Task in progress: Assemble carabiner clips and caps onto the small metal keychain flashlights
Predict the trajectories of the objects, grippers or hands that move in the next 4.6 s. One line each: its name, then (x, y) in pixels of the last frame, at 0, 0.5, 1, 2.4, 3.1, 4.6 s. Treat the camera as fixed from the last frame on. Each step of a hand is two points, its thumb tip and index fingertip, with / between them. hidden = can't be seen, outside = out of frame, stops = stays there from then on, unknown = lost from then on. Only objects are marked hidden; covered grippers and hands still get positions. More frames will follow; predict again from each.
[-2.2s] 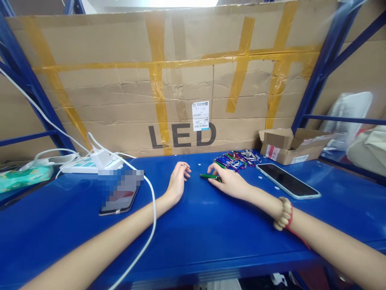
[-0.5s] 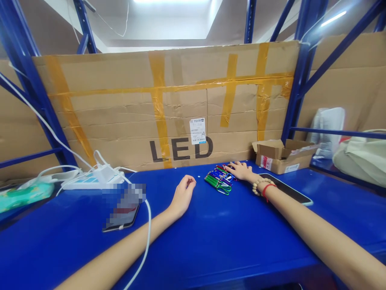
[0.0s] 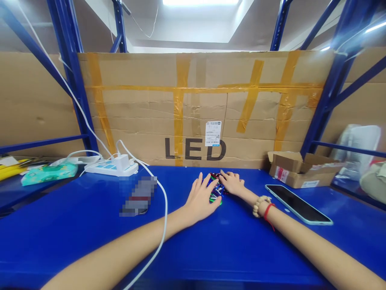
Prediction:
pile of multicolored keychain flashlights and clips: (215, 187) (199, 186) stops
left hand: (220, 197)/(218, 180) (213, 195)/(206, 178) (209, 193)/(206, 182) (209, 194)/(204, 181) (209, 192)/(206, 180) (210, 194)/(210, 184)
right hand: (221, 175)/(219, 172) (210, 178)/(203, 172) (214, 180)/(208, 174) stops

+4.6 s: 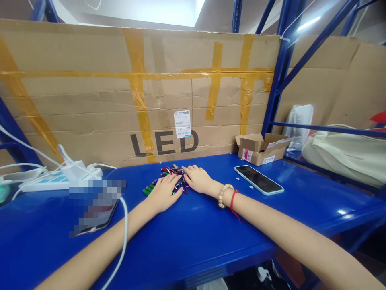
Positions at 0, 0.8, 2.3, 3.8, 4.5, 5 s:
left hand: (182, 188)/(182, 177) (182, 188)/(182, 172) (181, 185)/(180, 173) (176, 183)/(166, 170) (176, 180)/(164, 168) (175, 178)/(169, 170)
right hand: (185, 175)/(182, 169) (180, 175)/(187, 180) (188, 172)/(191, 168) (183, 171)/(187, 170) (184, 174)/(186, 176) (186, 168)/(185, 166)

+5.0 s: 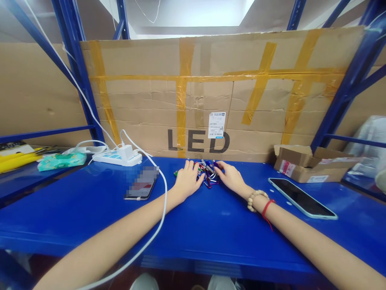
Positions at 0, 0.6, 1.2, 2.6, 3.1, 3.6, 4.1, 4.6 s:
pile of multicolored keychain flashlights and clips: (201, 172) (198, 171) (195, 169) (195, 171) (194, 170) (190, 168) stops
purple keychain flashlight: (218, 165) (224, 169) (221, 168) (217, 169) (220, 164) (217, 169) (217, 177) (209, 176)
left hand: (205, 173)/(199, 166) (212, 187)/(214, 183) (207, 180)/(206, 174) (197, 177)/(190, 170) (195, 172)/(190, 165) (214, 188)/(216, 183) (206, 170)/(204, 184) (203, 167)/(202, 174)
right hand: (216, 167)/(214, 165) (221, 168)/(219, 167) (217, 168)/(216, 167) (215, 169)/(211, 169) (217, 164)/(214, 165) (212, 168)/(210, 167) (211, 177)/(205, 174) (208, 177)/(203, 183)

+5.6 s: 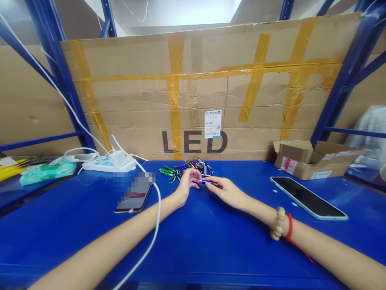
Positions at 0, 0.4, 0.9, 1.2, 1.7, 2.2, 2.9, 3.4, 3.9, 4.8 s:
purple keychain flashlight: (208, 183) (208, 181) (210, 183) (211, 183) (212, 185) (210, 185) (211, 186) (209, 187) (208, 183) (202, 175)
left hand: (193, 169)/(200, 175) (192, 170)/(196, 174) (192, 170)/(196, 174) (192, 171)/(197, 175) (192, 170)/(197, 175) (192, 170)/(197, 176) (192, 171)/(197, 175) (192, 171)/(197, 175) (201, 172)/(202, 176) (208, 175)/(208, 173)
right hand: (205, 184)/(198, 181) (206, 182)/(199, 177) (205, 184)/(199, 182) (205, 183)/(200, 183) (204, 185)/(201, 186) (206, 180)/(207, 192) (203, 186)/(202, 189) (204, 186)/(200, 187) (205, 186)/(199, 178) (211, 173)/(207, 173)

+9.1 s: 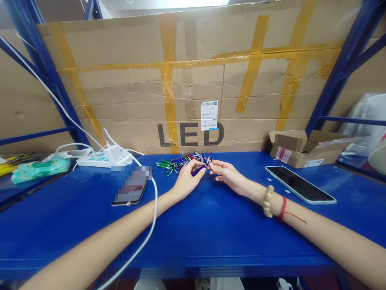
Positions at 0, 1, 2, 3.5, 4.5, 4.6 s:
purple keychain flashlight: (198, 170) (195, 169) (194, 168) (196, 168) (212, 172) (211, 172)
small metal carabiner clip: (210, 160) (211, 163) (204, 166) (205, 165) (204, 168) (204, 168)
right hand: (208, 166)/(207, 163) (207, 166)/(204, 163) (205, 168)/(201, 170) (206, 169)/(200, 165) (207, 175)/(208, 178) (207, 176)/(209, 179)

